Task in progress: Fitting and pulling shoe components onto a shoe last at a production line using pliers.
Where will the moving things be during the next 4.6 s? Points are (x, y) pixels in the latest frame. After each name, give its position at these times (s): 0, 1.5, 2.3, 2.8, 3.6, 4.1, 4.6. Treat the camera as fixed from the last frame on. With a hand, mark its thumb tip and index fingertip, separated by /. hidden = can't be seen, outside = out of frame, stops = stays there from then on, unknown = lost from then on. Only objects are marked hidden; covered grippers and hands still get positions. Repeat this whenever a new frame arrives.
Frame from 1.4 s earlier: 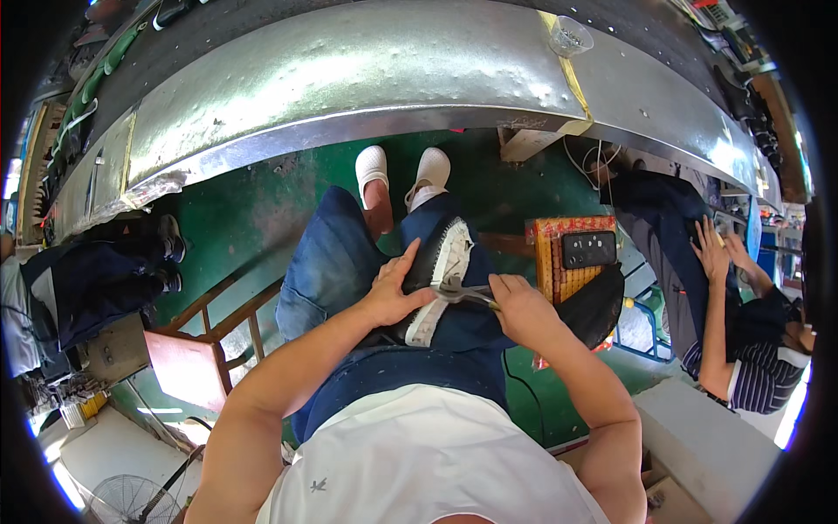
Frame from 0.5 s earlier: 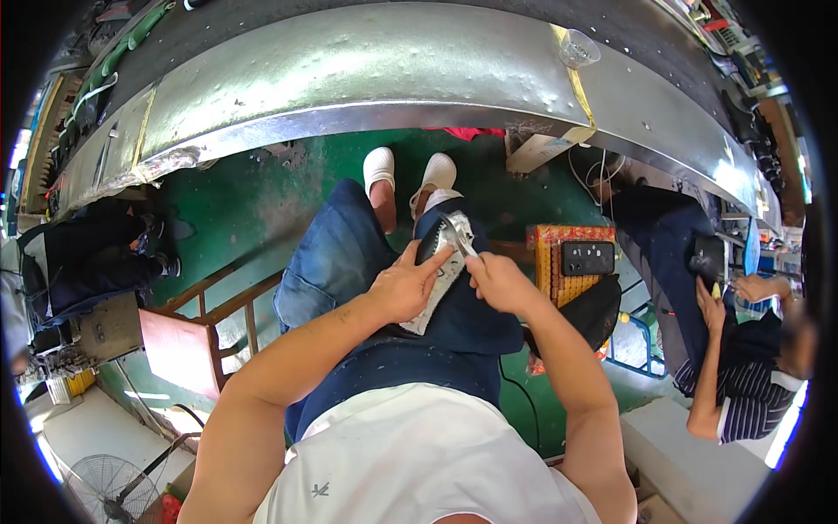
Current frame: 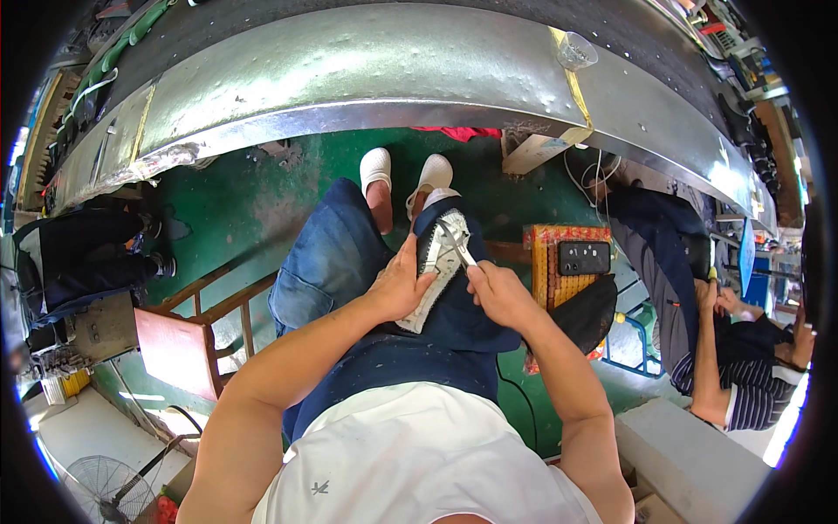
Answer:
metal lasting pliers: (460, 249) (450, 293) (481, 289) (473, 281) (490, 294) (496, 296) (497, 299)
black shoe on last: (436, 269) (430, 271) (440, 269) (441, 264) (428, 265) (419, 264) (428, 271)
left hand: (430, 275)/(406, 234) (402, 269)/(405, 252) (431, 285)/(412, 237) (424, 285)/(439, 249) (419, 263)/(409, 230) (406, 255)/(410, 238) (413, 263)/(411, 255)
right hand: (466, 272)/(473, 283) (467, 307)/(475, 293) (487, 313)/(491, 299) (475, 297)/(483, 293) (478, 314)/(483, 322) (480, 318)/(484, 325) (483, 325)/(487, 327)

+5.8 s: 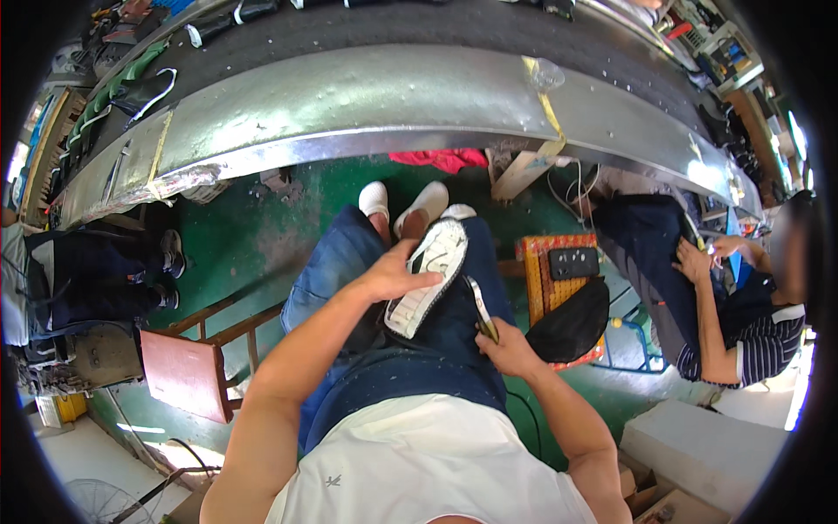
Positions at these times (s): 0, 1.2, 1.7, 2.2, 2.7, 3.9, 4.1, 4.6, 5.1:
metal lasting pliers: (482, 310) (486, 311) (460, 219) (478, 59) outside (444, 46) (485, 83) (493, 257) (492, 272)
black shoe on last: (427, 278) (409, 267) (162, 130) (154, 130) stops
black ankle boot on last: hidden outside outside outside outside (402, 44) (430, 61) (429, 62) (421, 269)
black ankle boot on last: hidden outside outside outside outside (259, 82) (252, 105) stops
left hand: (437, 278)/(417, 245) (416, 253)/(413, 239) (166, 116)/(144, 102) (270, 57)/(258, 48) outside/(362, 1) (262, 94)/(232, 71) (398, 70)/(374, 10) (405, 135)/(384, 71) (413, 327)/(404, 266)
right hand: (478, 338)/(481, 330) (478, 335)/(478, 330) (464, 244)/(468, 234) (476, 80)/(481, 85) outside (460, 47)/(449, 36) (496, 82)/(490, 69) (484, 267)/(483, 275) (493, 275)/(482, 286)

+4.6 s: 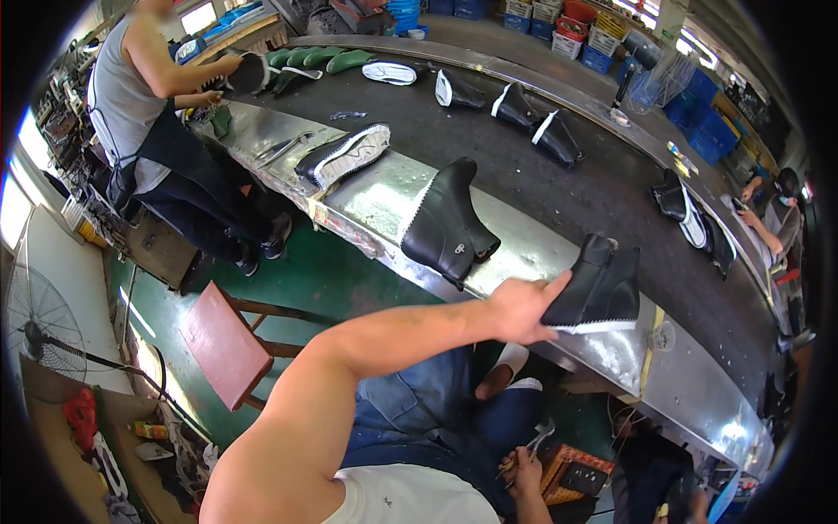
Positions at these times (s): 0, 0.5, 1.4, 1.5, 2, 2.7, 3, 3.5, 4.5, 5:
metal lasting pliers: (534, 443) (526, 453) (477, 445) (462, 433) (457, 405) (446, 427) (476, 458) (488, 399) (501, 468) (481, 448)
black ankle boot on last: (596, 291) (483, 431) (434, 408) (426, 406) (423, 403) (424, 409) (427, 416) (447, 427) (469, 433) (473, 435)
left hand: (544, 339)/(561, 276) (446, 463)/(471, 419) (441, 406)/(453, 362) (432, 394)/(442, 357) (429, 380)/(439, 354) (433, 392)/(438, 354) (422, 433)/(442, 387) (423, 465)/(438, 407) (443, 455)/(452, 408) (458, 453)/(450, 412)
right hand: (522, 446)/(518, 451) (525, 455)/(511, 458) (467, 469)/(467, 454) (452, 459)/(449, 442) (451, 432)/(452, 425) (444, 453)/(454, 434) (460, 479)/(461, 459) (468, 427)/(468, 416) (486, 492)/(489, 476) (493, 469)/(503, 463)

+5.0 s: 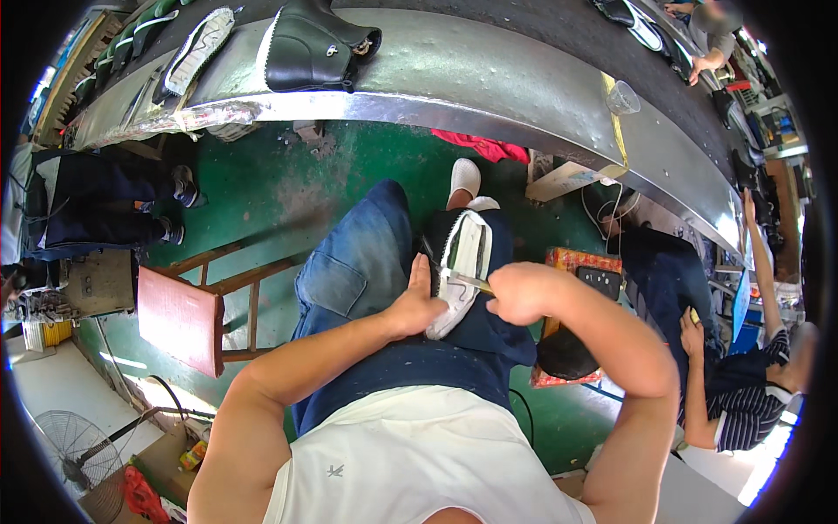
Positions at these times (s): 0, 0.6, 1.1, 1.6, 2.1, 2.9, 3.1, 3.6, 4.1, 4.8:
metal lasting pliers: (470, 282) (464, 289) (478, 269) (475, 243) (480, 283) (498, 306) (496, 305) (485, 285) (490, 265) (497, 263)
black ankle boot on last: (456, 271) (450, 264) (454, 264) (454, 267) (458, 266) (468, 274) (466, 275) (463, 270) (466, 259) (464, 255)
left hand: (448, 299)/(419, 256) (422, 254)/(419, 244) (442, 272)/(436, 239) (451, 277)/(461, 246) (447, 309)/(419, 251) (465, 236)/(470, 239) (447, 250)/(459, 248) (444, 261)/(442, 243) (462, 263)/(447, 225) (456, 253)/(465, 222)
right hand: (495, 302)/(504, 291) (477, 319)/(480, 305) (488, 290)/(495, 276) (488, 252)/(495, 263) (491, 303)/(496, 317) (506, 339)/(504, 323) (504, 338)/(506, 305) (496, 314)/(505, 309) (504, 285)/(509, 269) (497, 284)/(484, 294)

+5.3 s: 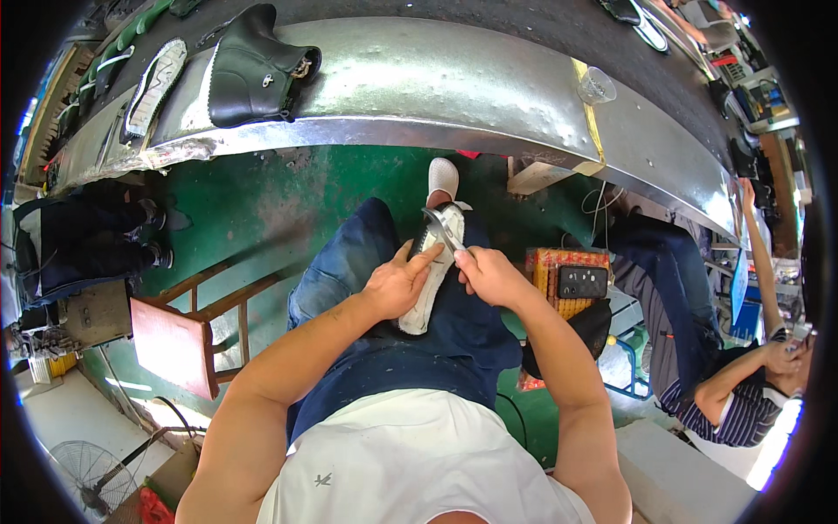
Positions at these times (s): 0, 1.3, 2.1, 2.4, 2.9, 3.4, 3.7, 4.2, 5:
metal lasting pliers: (449, 238) (456, 324) (477, 298) (485, 324) (452, 332) (452, 332) (452, 332) (452, 332) (483, 306)
black ankle boot on last: (431, 269) (431, 276) (418, 274) (399, 223) (416, 132) (479, 53) outside outside outside
black ankle boot on last: (259, 73) (259, 73) (259, 73) (259, 73) (259, 73) (259, 73) (265, 74) (288, 53) (401, 282)
left hand: (426, 272)/(438, 241) (443, 284)/(423, 236) (436, 267)/(416, 238) (378, 194)/(430, 189) (371, 111)/(452, 123) (349, 160)/(348, 117) (240, 97)/(232, 92) (242, 86)/(227, 40) (386, 314)/(363, 259)
right hand: (458, 251)/(465, 274) (468, 342)/(474, 332) (481, 310)/(471, 320) (479, 316)/(473, 321) (464, 295)/(483, 244) (549, 68)/(516, 69) (507, 16)/(539, 16) (492, 142)/(517, 104) (483, 348)/(483, 324)

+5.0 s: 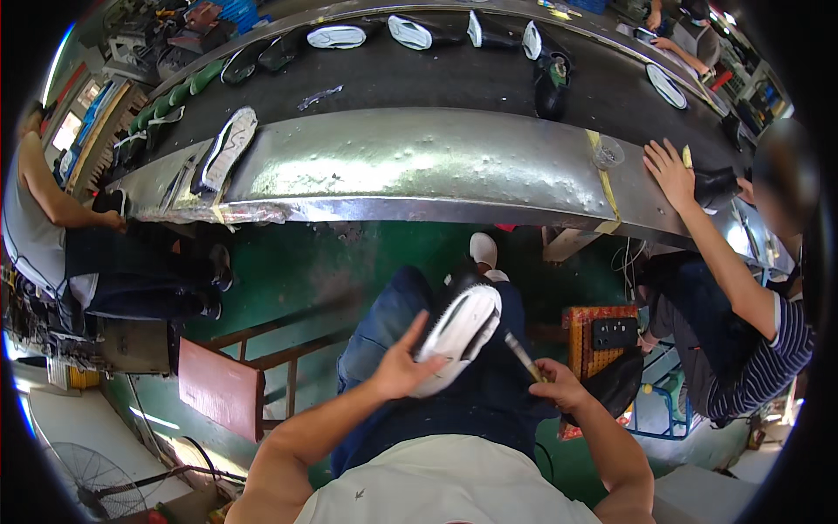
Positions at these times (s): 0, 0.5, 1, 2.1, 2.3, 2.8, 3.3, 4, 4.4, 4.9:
metal lasting pliers: (526, 359) (522, 345) (461, 346) (458, 328) (453, 329) (451, 316) (458, 328) (509, 367) (497, 348) (478, 358)
black ankle boot on last: (456, 335) (462, 349) (416, 337) (419, 336) (418, 336) (423, 340) (422, 335) (478, 341) (473, 338) (466, 332)
left hand: (443, 362)/(422, 316) (500, 311)/(491, 289) (407, 310)/(408, 279) (414, 307)/(413, 280) (415, 313)/(415, 281) (417, 310)/(417, 284) (396, 356)/(396, 318) (468, 371)/(451, 322) (463, 369)/(445, 325) (435, 317)/(439, 316)
right hand: (527, 395)/(526, 375) (514, 372)/(511, 366) (464, 379)/(454, 373) (459, 349)/(458, 341) (462, 356)/(464, 339) (454, 345)/(460, 338) (440, 357)/(450, 351) (526, 391)/(520, 362) (520, 372)/(518, 348) (483, 377)/(487, 355)

